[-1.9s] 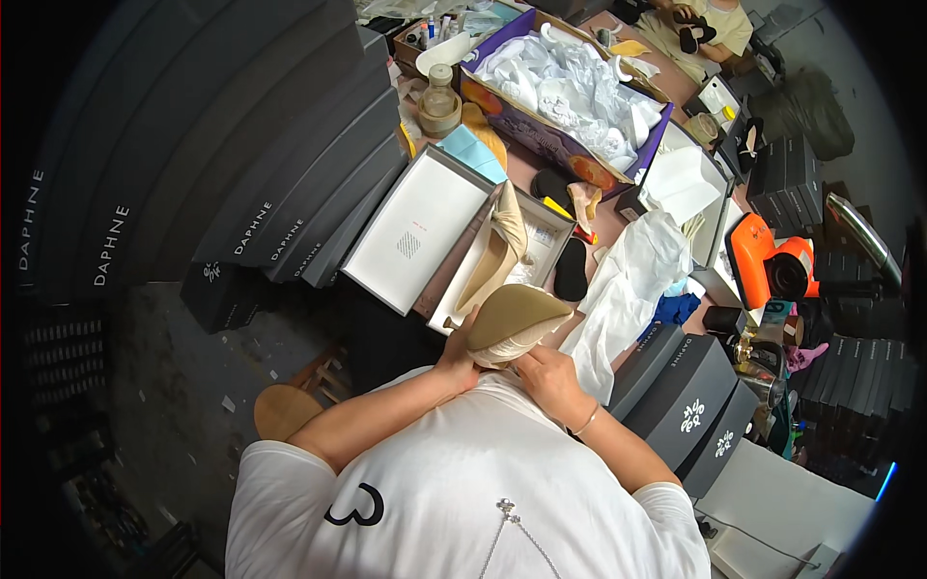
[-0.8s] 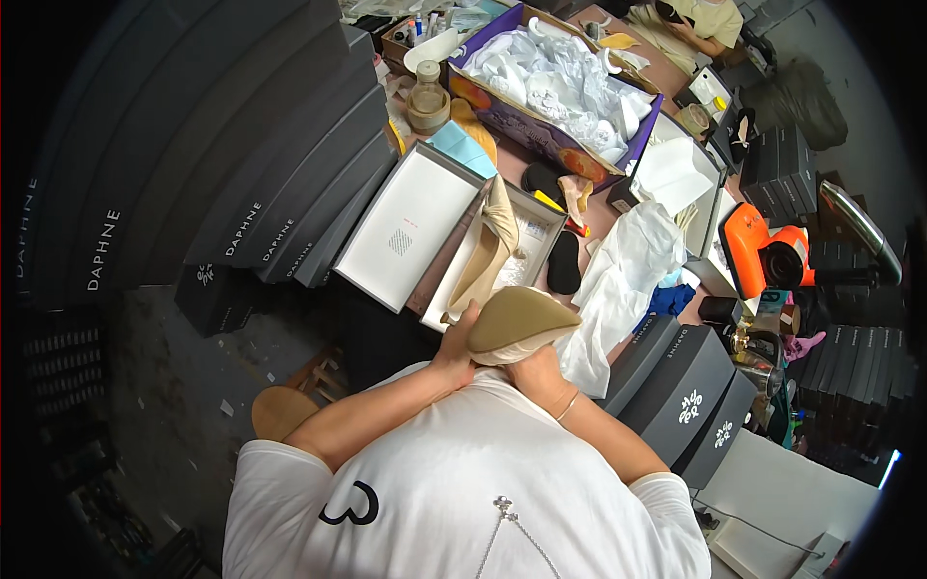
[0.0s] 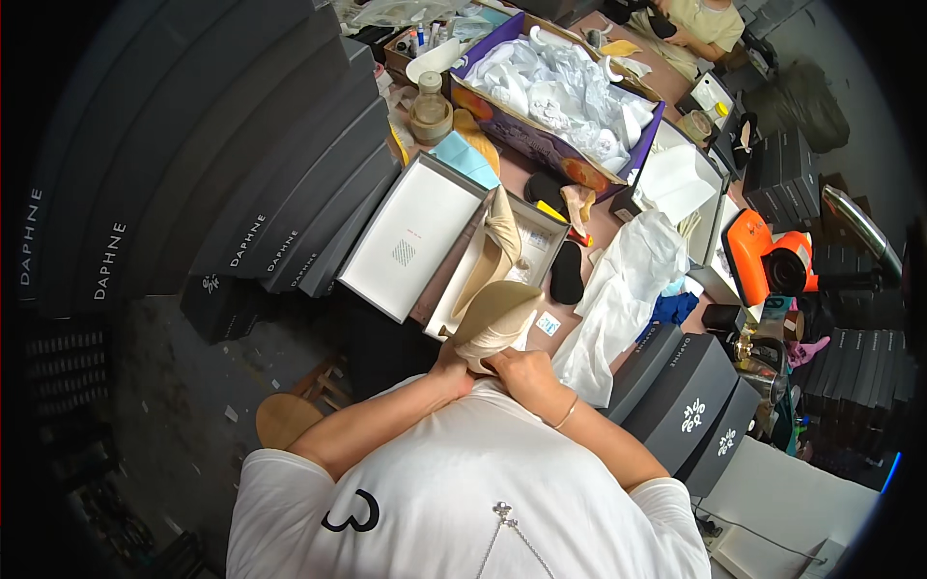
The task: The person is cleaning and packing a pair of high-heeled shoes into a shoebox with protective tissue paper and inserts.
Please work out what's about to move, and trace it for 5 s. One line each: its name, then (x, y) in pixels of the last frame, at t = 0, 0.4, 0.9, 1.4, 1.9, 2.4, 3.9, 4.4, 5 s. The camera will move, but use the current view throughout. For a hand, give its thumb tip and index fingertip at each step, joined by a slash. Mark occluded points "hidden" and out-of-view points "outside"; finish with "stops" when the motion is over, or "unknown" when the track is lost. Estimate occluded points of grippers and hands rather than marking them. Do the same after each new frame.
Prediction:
beige high-heeled shoe: (494, 324) (497, 330) (486, 328) (511, 333) (513, 333) (513, 333) (519, 332) (510, 327) (378, 229)
small white wiping cloth: hidden hidden (519, 361) hidden hidden hidden hidden hidden (530, 322)
left hand: (476, 321)/(488, 321) (483, 326)/(495, 325) (477, 321)/(488, 319) (473, 310)/(495, 322) (472, 310)/(493, 321) (474, 308)/(497, 321) (470, 306)/(494, 318) (466, 304)/(491, 316) (380, 247)/(411, 253)
right hand: (499, 367)/(494, 359) (500, 367)/(494, 360) (524, 361)/(519, 354) (513, 370)/(506, 360) (513, 375)/(503, 365) (512, 370)/(511, 365) (508, 370)/(507, 363) (525, 377)/(522, 369) (539, 354)/(540, 349)

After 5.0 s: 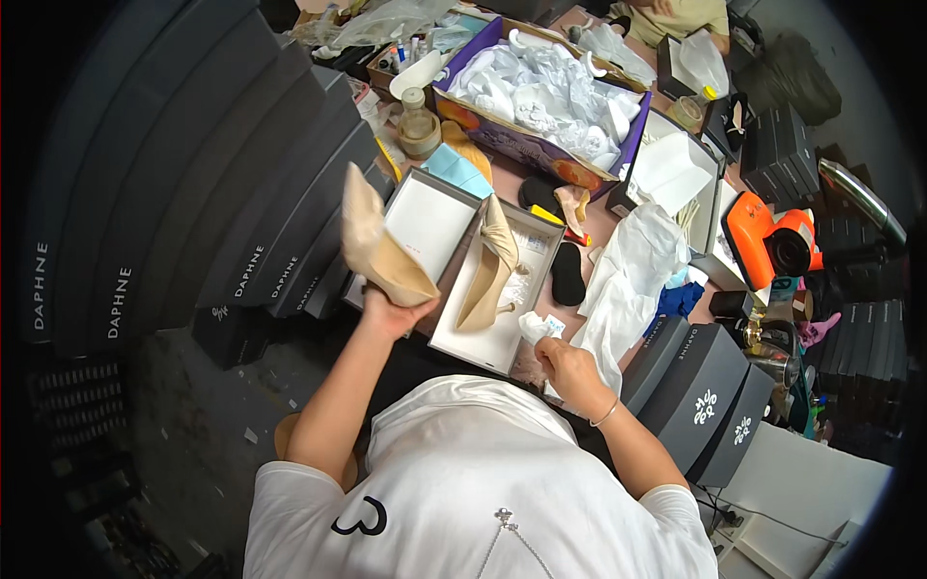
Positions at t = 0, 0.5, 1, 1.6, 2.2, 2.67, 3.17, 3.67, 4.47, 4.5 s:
beige high-heeled shoe: (377, 249) (413, 233) stops
beige high-heeled shoe: (491, 263) (491, 263) (528, 274) (520, 299) (433, 338) (460, 342) (460, 333) (483, 340) (493, 360) (493, 356)
small white wiping cloth: (533, 329) (534, 331) (531, 360) (556, 323) (518, 293) (513, 360) (514, 358) hidden hidden hidden
left hand: (381, 266)/(413, 269) (471, 317)/(465, 306) (508, 343)/(510, 325) (458, 312)/(483, 326) (458, 306)/(484, 319) (481, 340)/(486, 323) (454, 322)/(474, 317) (467, 336)/(485, 330) stops
right hand: (545, 360)/(545, 355) (541, 354)/(542, 348) (523, 320)/(524, 322) (513, 326)/(514, 332) (527, 326)/(524, 298) (511, 358)/(511, 346) (515, 354)/(519, 346) (498, 375)/(496, 365) (507, 376)/(508, 366) (506, 375)/(507, 364)

